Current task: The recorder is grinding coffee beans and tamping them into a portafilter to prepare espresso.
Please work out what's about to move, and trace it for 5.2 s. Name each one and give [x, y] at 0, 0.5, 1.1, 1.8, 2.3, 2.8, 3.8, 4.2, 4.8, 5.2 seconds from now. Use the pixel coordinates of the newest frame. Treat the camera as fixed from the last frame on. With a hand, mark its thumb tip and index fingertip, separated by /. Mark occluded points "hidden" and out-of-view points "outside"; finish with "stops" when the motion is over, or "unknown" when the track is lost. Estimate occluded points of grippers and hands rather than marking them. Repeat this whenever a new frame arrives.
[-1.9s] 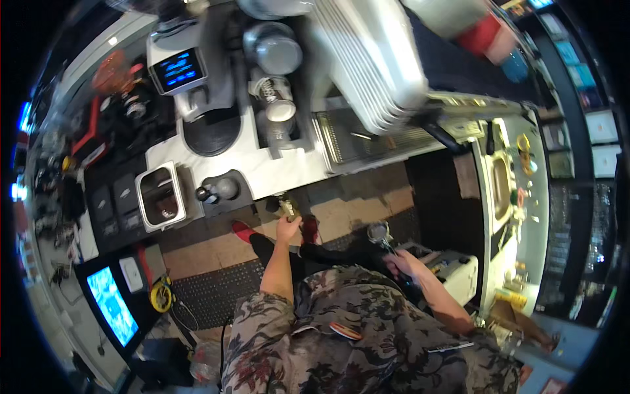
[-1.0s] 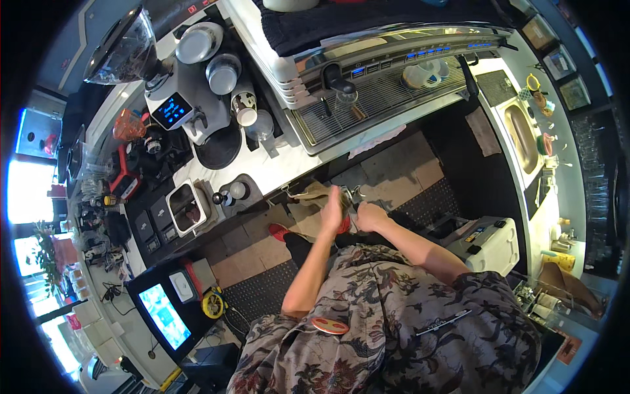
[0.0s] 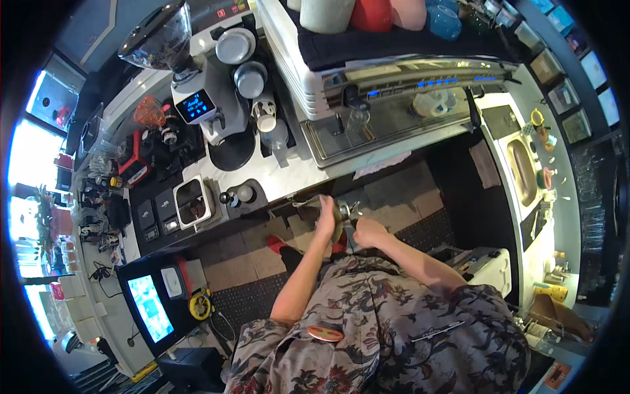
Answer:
portafilter with black handle: [349, 216] [352, 218] [346, 207] [343, 218] [279, 206] [222, 134] stops
olive-brown cleaning cloth: [330, 212] [335, 217] [326, 211] [297, 211] stops
left hand: [335, 200]/[328, 199] [326, 201]/[331, 201] [331, 212]/[319, 198] [236, 138]/[216, 118] [235, 141]/[211, 119] [170, 213]/[158, 205] [226, 258]/[225, 261] [225, 260]/[224, 264] [226, 255]/[227, 259] [228, 257]/[229, 260]
right hand: [359, 234]/[364, 231] [357, 235]/[364, 231] [357, 225]/[362, 220] [356, 233]/[360, 233] [299, 229]/[308, 229] [234, 150]/[247, 149] [235, 147]/[248, 142] [232, 146]/[244, 148] [233, 147]/[252, 139] [255, 167]/[265, 157]

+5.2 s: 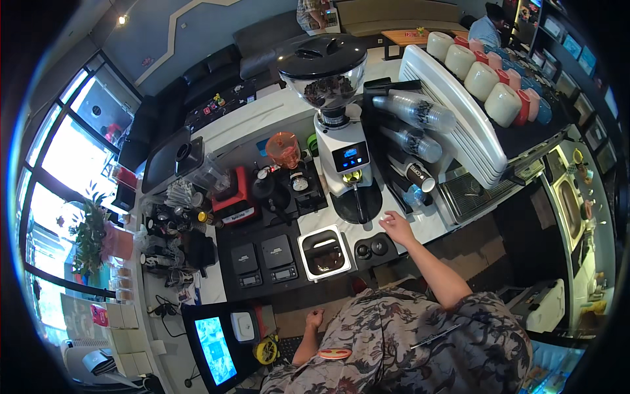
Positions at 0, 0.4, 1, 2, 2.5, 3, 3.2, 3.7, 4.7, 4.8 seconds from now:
portafilter with black handle: [356, 191] [356, 191] [356, 191] [338, 193] [357, 190] stops
left hand: [322, 307]/[319, 310] [326, 297]/[323, 301] [351, 294]/[345, 296] [343, 212]/[331, 214] [363, 207]/[366, 214] [359, 204]/[369, 215] [364, 202]/[371, 211] [364, 200]/[370, 210] [364, 206]/[370, 205] [369, 213]/[367, 208]
right hand: [381, 222]/[387, 213] [416, 254]/[419, 252] [431, 281]/[432, 281] [464, 275]/[463, 278] [443, 288]/[445, 291] [434, 285]/[437, 288] [435, 283]/[437, 286] [437, 284]/[437, 287] [361, 198]/[369, 196] [361, 197]/[365, 196]

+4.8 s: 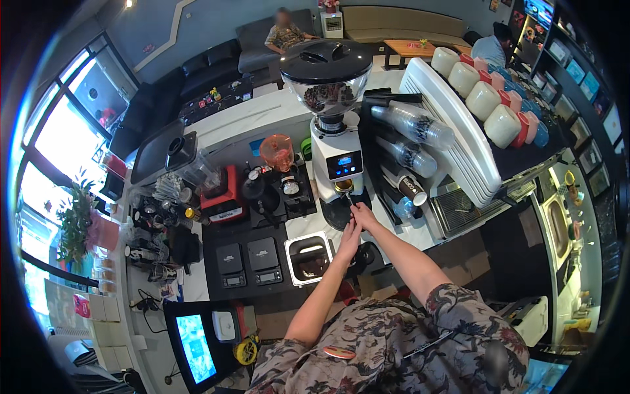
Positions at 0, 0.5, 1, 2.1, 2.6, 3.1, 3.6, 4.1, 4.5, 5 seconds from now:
left hand: [357, 222]/[355, 217] [235, 290]/[235, 288] [246, 320]/[249, 322] [300, 321]/[296, 328] [305, 312]/[305, 316] [302, 315]/[302, 320] stops

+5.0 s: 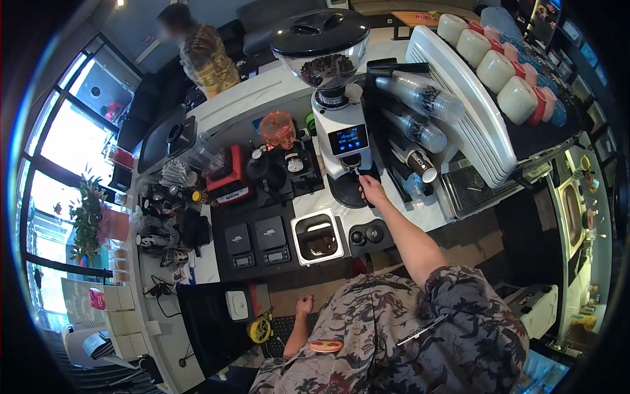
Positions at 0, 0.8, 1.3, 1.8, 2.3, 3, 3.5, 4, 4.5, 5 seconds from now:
portafilter with black handle: [355, 169] [380, 229] [375, 265] [377, 267] [367, 262] [373, 262] stops
round black coffee distributor: [375, 233] [375, 233] [375, 233] [375, 233] [368, 235] [368, 255] stops
left hand: [312, 293]/[311, 298] [325, 297]/[322, 301] [374, 294]/[373, 294] [382, 283]/[380, 281] [370, 281]/[369, 281] [373, 277]/[370, 278] stops
right hand: [360, 177]/[359, 179] [393, 237]/[391, 236] [386, 272]/[384, 270] [379, 277]/[376, 275] [382, 238]/[366, 226] [378, 256]/[365, 243] [378, 258]/[364, 247] [374, 265]/[366, 244] [374, 256]/[360, 244] [373, 260]/[359, 246]

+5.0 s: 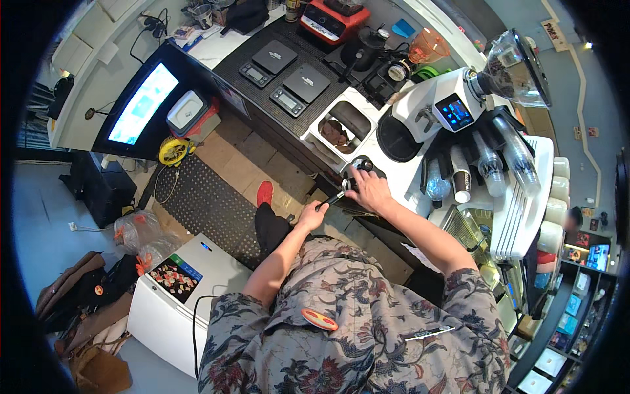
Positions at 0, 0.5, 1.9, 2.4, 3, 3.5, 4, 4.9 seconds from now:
portafilter with black handle: [340, 195] [338, 196] [343, 193] [344, 193] [342, 197] [340, 200] [339, 198] [343, 213]
round black coffee distributor: [352, 184] [349, 185] [368, 185] hidden hidden [375, 177] stops
steel tamper with black handle: [363, 164] [363, 164] [363, 164] [362, 165] [354, 187] [349, 187] [349, 187] [365, 170]
left hand: [328, 204]/[320, 203] [327, 205]/[320, 204] [327, 205]/[320, 205] [327, 205]/[321, 205] [330, 206]/[321, 205] [331, 208]/[324, 207] [330, 210]/[322, 208] [321, 224]/[304, 230]
right hand: [349, 194]/[352, 173] [351, 188]/[353, 178] [367, 198]/[367, 176] [360, 172]/[364, 158] [359, 194]/[361, 181] [355, 188]/[355, 182] [354, 189]/[355, 182] [366, 233]/[359, 240]

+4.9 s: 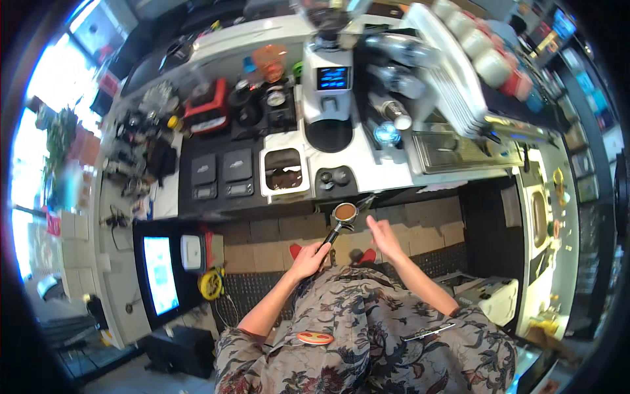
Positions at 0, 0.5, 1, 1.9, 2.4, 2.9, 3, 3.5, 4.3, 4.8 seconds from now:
portafilter with black handle: [340, 222] [450, 212] [484, 204] [477, 172] [492, 178] [499, 182] [501, 184] [499, 179] [478, 150] [474, 154]
left hand: [331, 243]/[326, 257] [436, 244]/[437, 224] [466, 203]/[458, 199] [514, 152]/[509, 144] [513, 138]/[525, 118] [519, 138]/[533, 116] [519, 138]/[533, 116] [519, 138]/[533, 116] [535, 131]/[535, 115] [535, 130]/[534, 114]
right hand: [368, 220]/[373, 227] [429, 231]/[425, 225] [475, 204]/[464, 199] [477, 191]/[463, 184] [490, 200]/[485, 197] [494, 201]/[490, 198] [495, 201]/[492, 198] [495, 197]/[491, 195] [474, 165]/[466, 163] [474, 152]/[467, 143]

